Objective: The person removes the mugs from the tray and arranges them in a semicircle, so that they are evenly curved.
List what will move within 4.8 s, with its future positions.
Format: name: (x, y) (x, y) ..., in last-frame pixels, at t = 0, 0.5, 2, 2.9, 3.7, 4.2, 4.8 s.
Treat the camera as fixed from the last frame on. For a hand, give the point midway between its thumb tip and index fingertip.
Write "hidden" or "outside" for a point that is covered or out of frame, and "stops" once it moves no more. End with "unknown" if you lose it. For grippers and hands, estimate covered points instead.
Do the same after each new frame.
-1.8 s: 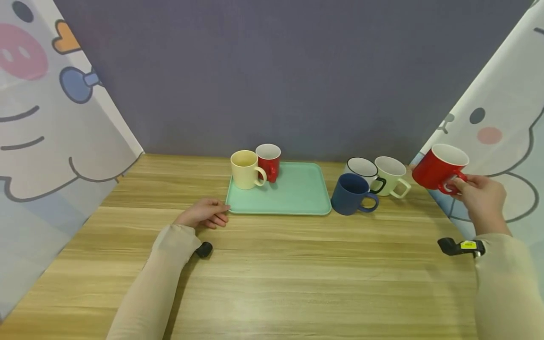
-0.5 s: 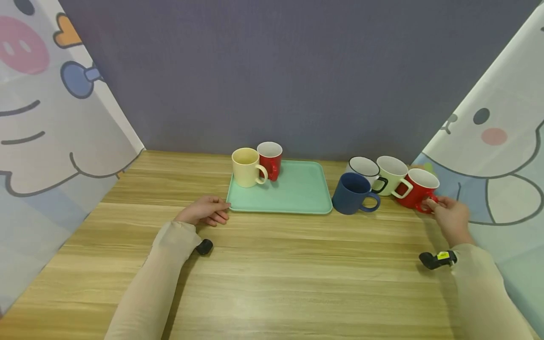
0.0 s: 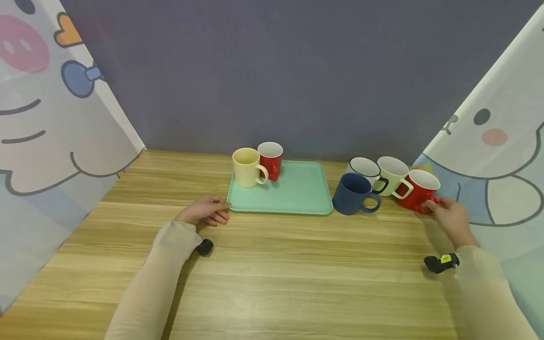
right hand: (436, 204) (444, 200) (323, 169) (281, 175) (272, 171) (276, 170) (286, 172)

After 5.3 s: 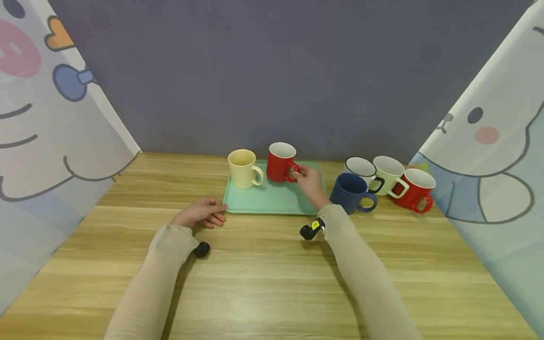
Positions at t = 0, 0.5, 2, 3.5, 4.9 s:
red mug with white inside: (280, 162) (287, 159) (363, 163) (451, 185) (450, 210)
right hand: (292, 171) (300, 168) (383, 177) (474, 205) (469, 229)

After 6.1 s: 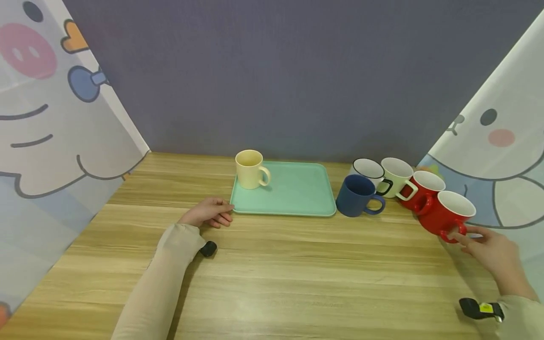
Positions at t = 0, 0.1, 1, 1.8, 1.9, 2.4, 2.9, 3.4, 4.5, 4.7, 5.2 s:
pale yellow mug: (250, 169) (250, 169) (250, 169) (250, 169) (250, 169) (250, 169) (250, 169) (249, 169) (260, 167) (264, 169) (280, 177)
right hand: (473, 235) (478, 233) (383, 195) (310, 191) (304, 191) (278, 182) (266, 175) (260, 174) (272, 173) (277, 175) (298, 184)

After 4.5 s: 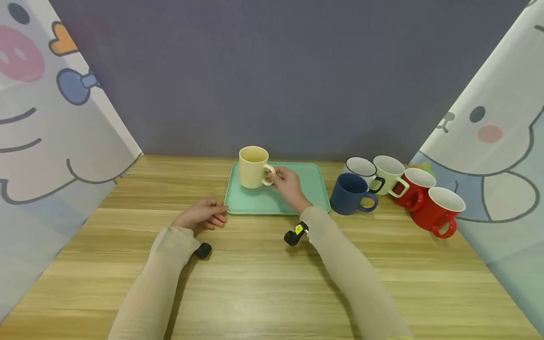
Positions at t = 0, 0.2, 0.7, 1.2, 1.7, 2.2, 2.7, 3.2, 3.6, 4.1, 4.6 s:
pale yellow mug: (253, 167) (257, 169) (273, 177) (296, 187) (318, 192) (342, 196) (370, 202) (395, 211) (412, 220) (428, 231) hidden
right hand: (265, 173) (271, 175) (291, 183) (317, 194) (341, 201) (369, 208) (401, 216) (429, 229) (452, 238) (469, 251) unknown

